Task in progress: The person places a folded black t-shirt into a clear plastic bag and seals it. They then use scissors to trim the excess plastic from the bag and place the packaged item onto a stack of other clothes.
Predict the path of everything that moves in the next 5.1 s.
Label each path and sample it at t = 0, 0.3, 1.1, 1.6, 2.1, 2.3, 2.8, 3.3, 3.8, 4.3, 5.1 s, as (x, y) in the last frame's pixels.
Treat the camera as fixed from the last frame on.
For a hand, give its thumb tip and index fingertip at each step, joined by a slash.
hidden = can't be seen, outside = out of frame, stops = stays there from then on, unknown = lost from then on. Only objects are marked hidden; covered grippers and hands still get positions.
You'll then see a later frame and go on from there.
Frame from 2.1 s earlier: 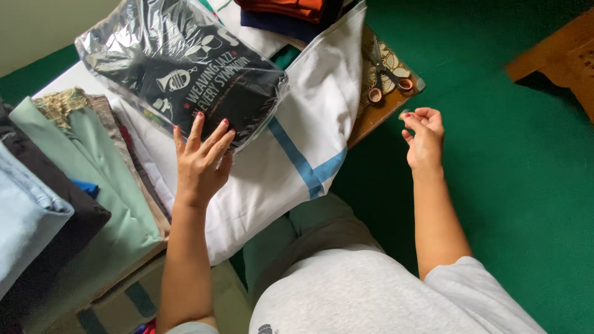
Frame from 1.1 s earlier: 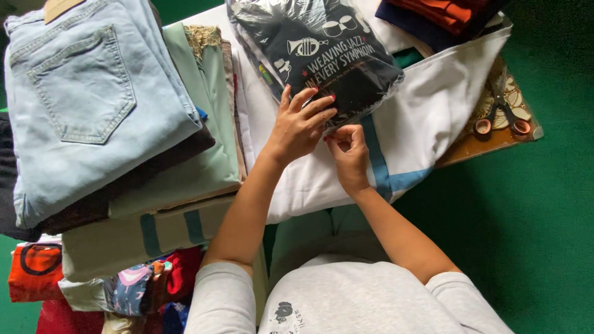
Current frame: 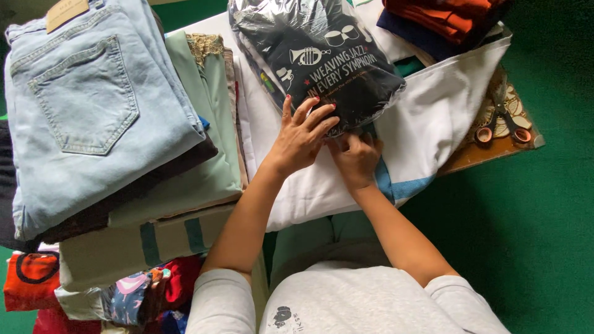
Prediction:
clear plastic bag of folded clothes with black jazz t-shirt: (314, 52) (313, 52) (314, 42) (290, 0) (298, 31) (300, 37) (302, 24) (305, 33) (301, 20) (295, 20) (301, 41)
left hand: (318, 140)/(337, 118) (317, 138)/(336, 118) (324, 124)/(337, 111) (295, 90)/(307, 48) (298, 39)/(277, 11) (289, 31)/(273, 10) (286, 25)/(255, 9) (286, 54)/(251, 52) (334, 48)/(299, 16) (322, 46)/(290, 21) (276, 82)/(259, 96)
right hand: (325, 138)/(344, 146) (336, 140)/(341, 146) (332, 139)/(342, 150) (346, 99)/(339, 93) (296, 32)/(290, 3) (294, 19)/outside outside (329, 0)/outside (288, 16)/outside (292, 0)/outside (355, 50)/(362, 60)

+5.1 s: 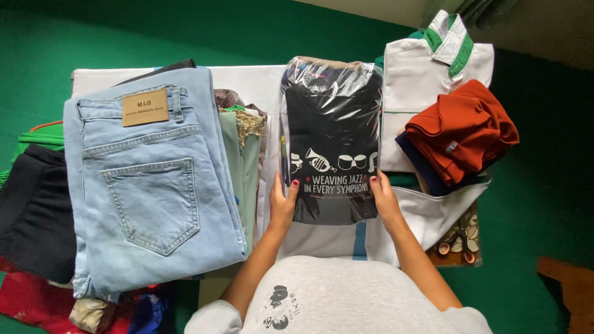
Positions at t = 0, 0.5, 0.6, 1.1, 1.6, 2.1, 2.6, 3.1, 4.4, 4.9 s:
left hand: (300, 181)/(280, 169) (341, 194)/(322, 164) (353, 195)/(337, 164) (355, 187)/(340, 158) (325, 184)/(300, 158) (307, 175)/(284, 165) (306, 204)/(278, 185) (305, 205)/(279, 186) (314, 208)/(295, 183) (315, 209)/(295, 184)
right hand: (371, 177)/(373, 170) (346, 147)/(359, 123) (324, 133)/(334, 106) (299, 103)/(303, 81) (342, 118)/(354, 95) (361, 159)/(371, 151) (371, 190)/(379, 176) (367, 200)/(379, 180) (294, 114)/(303, 86) (308, 99)/(320, 78)

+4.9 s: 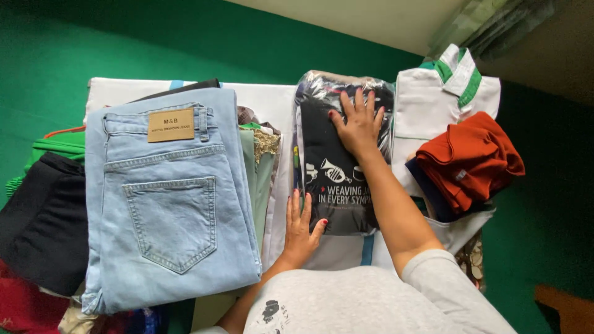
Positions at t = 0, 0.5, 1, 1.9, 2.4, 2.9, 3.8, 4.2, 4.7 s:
clear plastic bag of folded clothes with black jazz t-shirt: (343, 152) (342, 156) (345, 167) (343, 191) (341, 196) (374, 160) (343, 183) (335, 175) (337, 180)
left hand: (327, 223)/(310, 196) (317, 208)/(286, 193) (328, 219)/(303, 202) (304, 171)/(288, 168) (322, 185)/(306, 181) (327, 223)/(301, 194) (318, 175)/(297, 154) (329, 170)/(309, 144) (350, 181)/(332, 156)
right hand: (330, 115)/(342, 96) (379, 182)/(388, 172) (391, 204)/(389, 199) (388, 164)/(380, 165) (376, 159)/(374, 158) (422, 178)/(424, 176) (381, 157)/(383, 149) (358, 144)/(369, 123) (341, 134)/(334, 115)

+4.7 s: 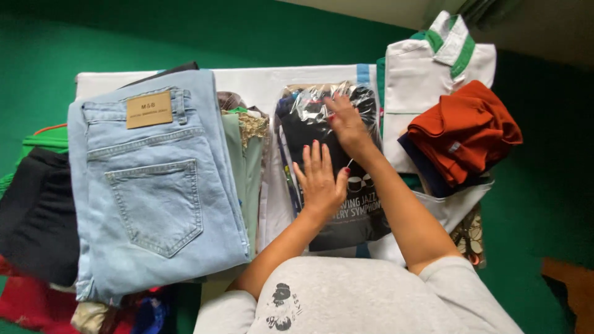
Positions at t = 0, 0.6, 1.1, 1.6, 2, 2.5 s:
left hand: (346, 167)/(325, 143) (319, 118)/(302, 104) (313, 108)/(297, 98) (327, 135)/(319, 114) (323, 148)/(303, 124) (299, 177)/(297, 174)
right hand: (334, 119)/(325, 101) (335, 130)/(345, 109) (334, 107)/(345, 88) (337, 160)/(342, 134) (352, 169)/(359, 146) (389, 176)/(378, 175)

